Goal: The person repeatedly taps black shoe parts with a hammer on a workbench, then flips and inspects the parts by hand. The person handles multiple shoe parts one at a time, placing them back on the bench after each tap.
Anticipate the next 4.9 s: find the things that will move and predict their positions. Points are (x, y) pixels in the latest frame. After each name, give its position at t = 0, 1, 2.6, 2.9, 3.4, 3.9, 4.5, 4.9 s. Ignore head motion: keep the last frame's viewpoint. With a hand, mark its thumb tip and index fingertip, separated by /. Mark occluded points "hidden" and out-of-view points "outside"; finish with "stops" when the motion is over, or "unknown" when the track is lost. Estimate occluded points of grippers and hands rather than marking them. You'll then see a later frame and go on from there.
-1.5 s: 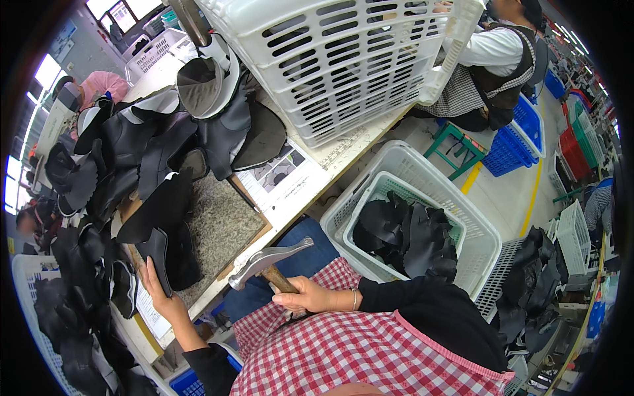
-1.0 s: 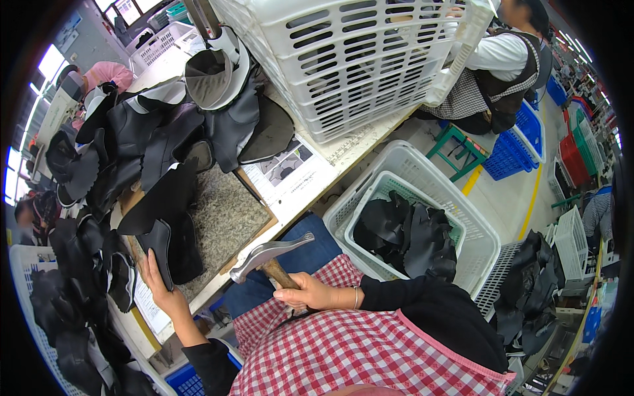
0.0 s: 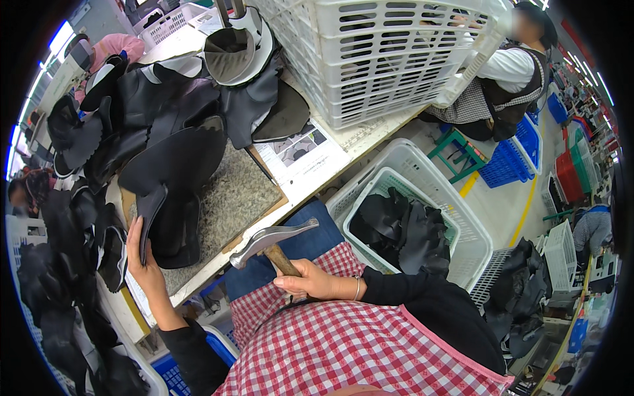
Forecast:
hammer with wooden handle: (278, 257) (214, 218) (244, 205) (237, 192) (253, 195) (238, 197) (276, 225) (278, 216)
black leather shoe upper: (172, 193) (212, 175) (163, 230) (198, 227) (197, 189) (200, 211) (119, 173) (78, 163)
left hand: (150, 239)/(144, 217) (184, 187)/(178, 175) (81, 194)/(75, 184) (202, 186)/(192, 150) (183, 194)/(182, 163) (194, 218)/(179, 193) (103, 187)/(80, 177) (83, 171)/(58, 174)
right hand: (276, 281)/(284, 285) (230, 225)/(238, 214) (253, 239)/(265, 229) (252, 204)/(262, 195) (267, 208)/(275, 201) (250, 203)/(258, 192) (288, 240)/(298, 240) (285, 232)/(295, 236)

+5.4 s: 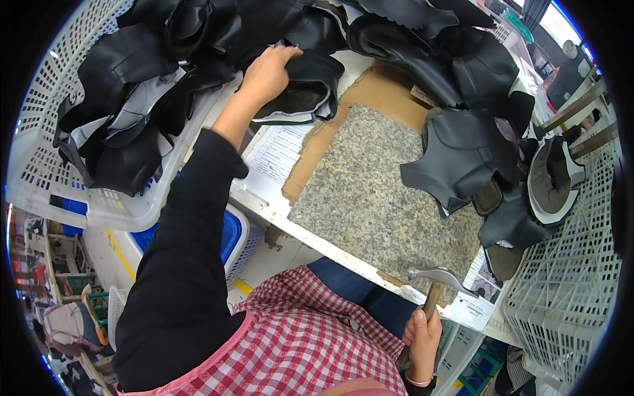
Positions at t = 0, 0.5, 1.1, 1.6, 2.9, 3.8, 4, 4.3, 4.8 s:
hammer with wooden handle: (434, 294) (413, 311) (416, 320) (431, 315) (475, 281) stops
black shoe upper with white and olive lining: (299, 87) (338, 88) (368, 222) (326, 128) (405, 192) (343, 220) (340, 111) (229, 92) (253, 80)
black shoe upper with gray lining and flaps: (461, 158) (461, 158) (461, 158) (461, 158) (461, 158) (461, 158) (461, 158) (461, 158) (464, 127)
left hand: (280, 72)/(297, 53) (331, 44)/(359, 38) (377, 294)/(425, 274) (269, 101)/(265, 104) (328, 167)/(339, 157) (351, 209)/(361, 206) (288, 139)/(304, 137) (203, 100)/(182, 96) (242, 77)/(224, 53)
right hand: (420, 310)/(416, 315) (397, 325)/(397, 330) (398, 335)/(396, 338) (416, 334)/(422, 324) (409, 335)/(443, 314) (316, 338)/(292, 349) (381, 331)/(432, 325) (479, 258)/(492, 240) (492, 183)/(499, 168)

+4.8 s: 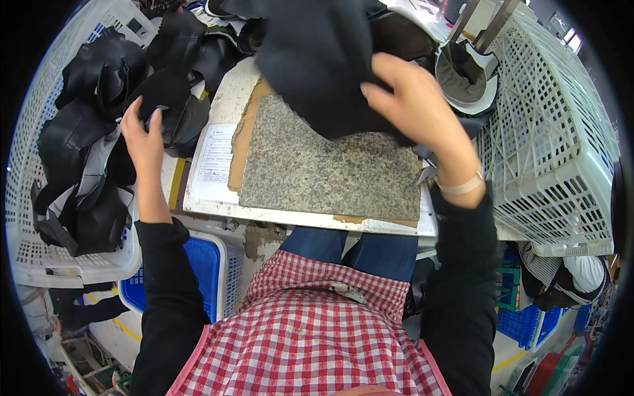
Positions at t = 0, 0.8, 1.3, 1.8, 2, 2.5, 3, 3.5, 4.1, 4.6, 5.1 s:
black shoe upper with gray lining and flaps: (332, 64) (363, 186) (346, 187) (386, 233) (394, 251) (339, 270) (366, 278) (363, 292) (336, 299) (346, 295) (366, 266)
left hand: (161, 113)/(142, 100) (283, 159)/(266, 181) (268, 188)/(246, 154) (331, 251)/(356, 212) (357, 264)/(362, 223) (316, 245)/(331, 247) (323, 254)/(341, 244) (292, 348)/(323, 313) (288, 322)/(287, 321) (303, 329)/(305, 326) (339, 314)/(337, 311)
right hand: (376, 92)/(378, 79) (399, 246)/(400, 237) (400, 229)/(400, 206) (417, 257)/(424, 231) (422, 278)/(433, 253) (390, 323)/(391, 307) (399, 326)/(390, 313) (381, 323)/(378, 311) (351, 354)/(354, 352) (355, 334)/(359, 326) (368, 320)/(370, 308)

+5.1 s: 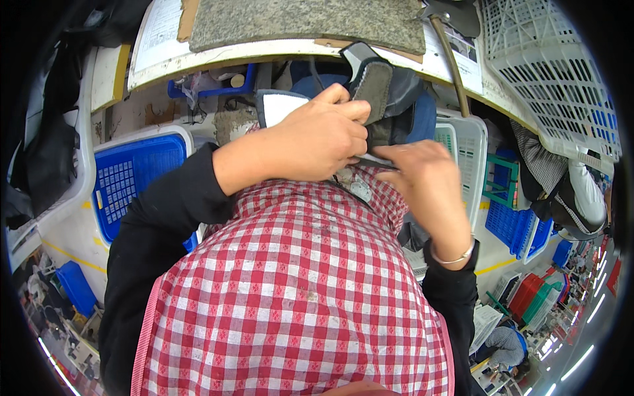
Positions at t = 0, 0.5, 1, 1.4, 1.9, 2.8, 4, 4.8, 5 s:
black shoe upper with gray lining and flaps: (371, 104) (395, 121) (370, 127) (367, 134) (356, 140) (357, 143) (353, 144) stops
left hand: (347, 161)/(343, 157) (370, 106)/(375, 88) (350, 136)/(370, 122) (324, 160)/(337, 165) (377, 138)/(366, 133) (354, 133)/(365, 129) (352, 137)/(361, 134) (354, 159)/(360, 147) (355, 161)/(364, 147)
right hand: (384, 171)/(387, 152) (389, 151)/(388, 146) (378, 130)/(371, 122) (373, 152)/(372, 140) (370, 166)/(372, 166) (383, 143)/(394, 136) (378, 146)/(392, 141) (382, 162)/(402, 156) (381, 161)/(401, 153)

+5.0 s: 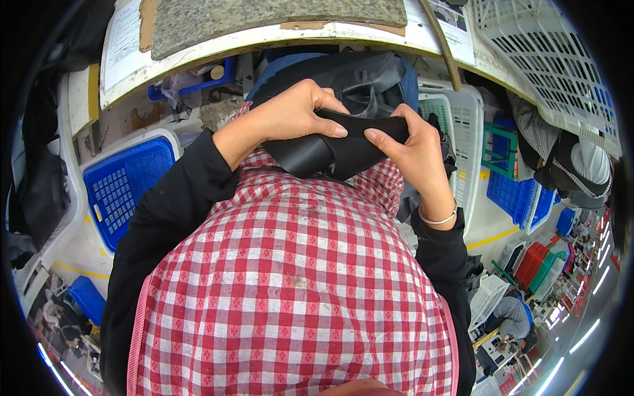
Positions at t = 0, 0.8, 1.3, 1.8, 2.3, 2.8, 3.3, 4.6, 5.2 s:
left hand: (342, 136)/(350, 122) (343, 138)/(356, 119) (350, 112)/(355, 104) (343, 102)/(343, 100) (351, 105)/(354, 104) (349, 122)/(360, 108) (346, 121)/(361, 104) (356, 119)/(344, 115) (367, 106)/(363, 103)
right hand: (368, 134)/(388, 124) (377, 130)/(387, 126) (372, 129)/(380, 121) (365, 131)/(376, 120) (364, 129)/(373, 118) (367, 124)/(375, 116) (373, 120)/(396, 106) (369, 128)/(380, 122) (353, 121)/(369, 110)

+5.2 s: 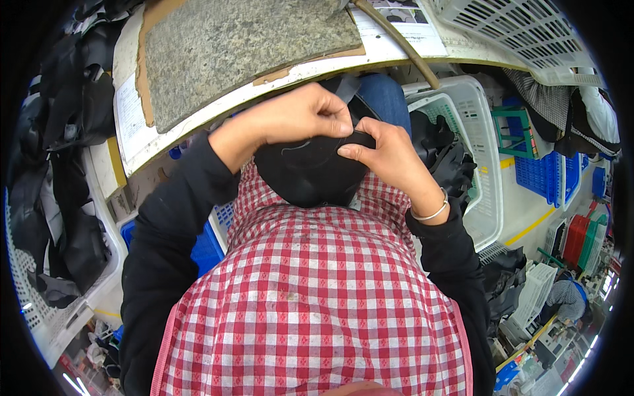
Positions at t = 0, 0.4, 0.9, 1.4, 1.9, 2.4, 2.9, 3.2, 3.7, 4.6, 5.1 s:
black shoe upper with gray lining and flaps: (315, 153) (308, 153) (307, 150) (376, 27) (322, 6) (322, 13) (295, 2) (294, 22) (298, 20) outside outside
left hand: (347, 134)/(345, 132) (338, 124)/(335, 128) (338, 137)/(334, 134) outside (286, 66)/(303, 22) (309, 61)/(313, 38) (303, 61)/(295, 43) (288, 74)/(286, 49) (279, 81)/(271, 65) (250, 46)/(243, 23) (240, 55)/(241, 35)
right hand: (340, 151)/(355, 137) (330, 151)/(346, 136) (329, 154)/(346, 138) (423, 114)/(424, 100) (326, 69)/(320, 38) (368, 45)/(362, 27) (326, 40)/(334, 23) (351, 9)/outside outside (429, 67)/(411, 74) (358, 56)/(345, 49)

